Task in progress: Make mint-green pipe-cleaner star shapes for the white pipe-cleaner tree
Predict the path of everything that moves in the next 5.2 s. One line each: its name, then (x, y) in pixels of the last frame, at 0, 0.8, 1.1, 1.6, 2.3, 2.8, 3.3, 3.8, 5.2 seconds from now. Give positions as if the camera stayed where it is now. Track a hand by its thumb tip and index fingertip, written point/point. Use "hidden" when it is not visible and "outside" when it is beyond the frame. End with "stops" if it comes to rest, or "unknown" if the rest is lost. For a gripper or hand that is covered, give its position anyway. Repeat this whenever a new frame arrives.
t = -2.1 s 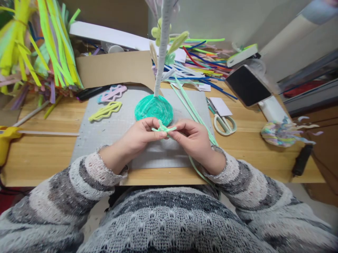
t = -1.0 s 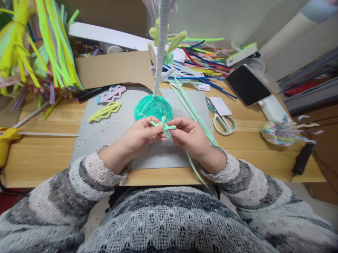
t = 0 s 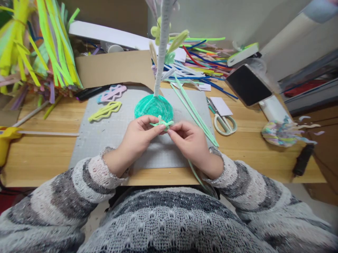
mint-green pipe-cleaner star with long tail: (163, 124) (166, 133) (164, 128) (165, 129) (165, 127) (166, 128) (166, 128) (162, 123) (163, 127)
left hand: (168, 127)/(160, 123) (169, 135)/(162, 133) (170, 130)/(161, 129) (172, 133)/(163, 130) (167, 127)/(160, 125) (167, 129)/(162, 128) (167, 131)/(163, 130) (168, 126)/(160, 124) (169, 133)/(160, 131)

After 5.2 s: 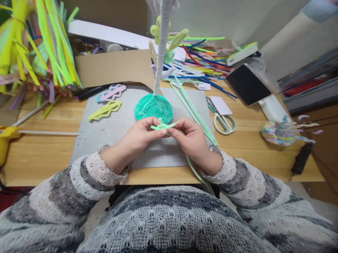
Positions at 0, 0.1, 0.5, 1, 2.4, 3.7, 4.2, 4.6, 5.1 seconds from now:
left hand: (169, 132)/(160, 130) (169, 133)/(160, 130) (170, 132)/(167, 127) (168, 130)/(163, 130) (165, 136)/(164, 135) (169, 130)/(162, 129) (171, 133)/(167, 127) (169, 130)/(162, 128) (166, 126)/(158, 124)
right hand: (167, 130)/(171, 131) (167, 130)/(172, 130) (165, 132)/(168, 133) (174, 128)/(172, 129) (169, 137)/(167, 141) (167, 129)/(170, 130) (168, 128)/(169, 132) (174, 126)/(171, 128) (168, 129)/(170, 128)

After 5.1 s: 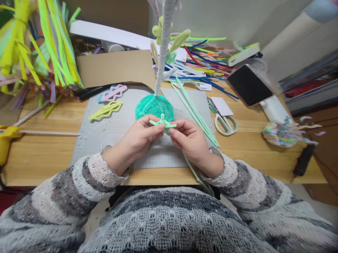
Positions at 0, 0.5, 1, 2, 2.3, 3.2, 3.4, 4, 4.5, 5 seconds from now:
mint-green pipe-cleaner star with long tail: (164, 123) (164, 125) (163, 124) (167, 132) (166, 129) (170, 127) (170, 127) (169, 129) (170, 136) (172, 123)
left hand: (167, 126)/(159, 125) (170, 128)/(165, 126) (170, 129)/(161, 126) (170, 136)/(162, 132) (171, 134)/(160, 131) (168, 132)/(166, 131) (167, 134)/(166, 131) (167, 135)/(164, 136) (170, 132)/(168, 130) (167, 122)/(164, 119)
right hand: (170, 130)/(171, 129) (169, 130)/(172, 131) (169, 126)/(174, 131) (169, 136)/(173, 134) (168, 129)/(175, 132) (172, 123)/(177, 130) (173, 123)/(179, 131) (172, 125)/(177, 133) (173, 131)/(178, 139) (175, 122)/(176, 127)

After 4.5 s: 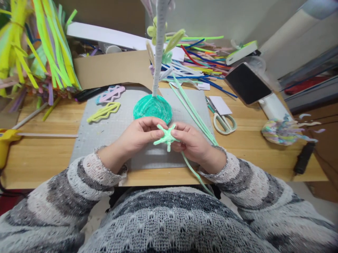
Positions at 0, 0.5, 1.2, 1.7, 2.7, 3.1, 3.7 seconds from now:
mint-green pipe-cleaner star with long tail: (167, 136) (169, 123) (166, 121) (165, 121) (163, 128) (165, 129) (165, 127)
left hand: (167, 133)/(165, 130) (165, 123)/(161, 120) (166, 126)/(161, 120) (163, 123)/(161, 114) (169, 133)/(165, 129) (166, 127)/(161, 126) (165, 127)/(162, 124)
right hand: (170, 131)/(175, 139) (173, 122)/(174, 127) (169, 124)/(168, 129) (169, 125)/(168, 130) (165, 129)/(169, 132) (172, 126)/(170, 126) (167, 128)/(171, 130)

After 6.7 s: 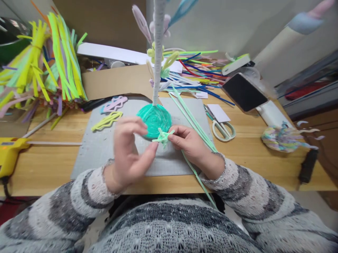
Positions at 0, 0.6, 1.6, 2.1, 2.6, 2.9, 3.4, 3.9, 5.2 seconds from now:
mint-green pipe-cleaner star with long tail: (163, 137) (163, 135) (161, 147) (161, 136) (164, 137) (163, 134) (165, 134) (165, 137) (160, 135)
right hand: (167, 136)/(171, 138) (165, 136)/(172, 140) (165, 147)/(166, 146) (166, 138)/(167, 136) (171, 133)/(168, 137) (170, 136)/(165, 132) (166, 136)/(169, 136) (166, 137)/(168, 137) (168, 144)/(164, 145)

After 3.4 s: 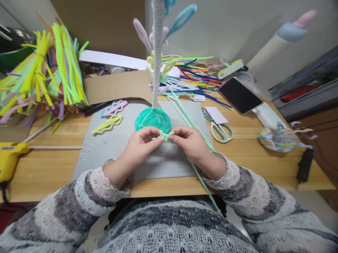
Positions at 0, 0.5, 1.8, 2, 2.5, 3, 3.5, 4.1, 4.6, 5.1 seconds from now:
mint-green pipe-cleaner star with long tail: (165, 136) (165, 139) (160, 138) (162, 145) (161, 137) (158, 134) (161, 136) (159, 132) (158, 131) (156, 131)
left hand: (166, 139)/(162, 137) (168, 142)/(161, 143) (163, 142)/(160, 140) (165, 150)/(163, 148) (163, 142)/(158, 139) (164, 138)/(156, 134) (165, 139)/(161, 137) (161, 132)/(153, 130) (164, 134)/(157, 133) (162, 134)/(157, 132)
right hand: (166, 138)/(169, 138) (166, 139)/(168, 139) (169, 146)/(165, 147) (169, 147)/(168, 148) (165, 141)/(167, 138) (159, 134)/(162, 133) (166, 135)/(165, 135) (163, 136)/(166, 133) (164, 133)/(166, 135) (164, 142)/(161, 145)

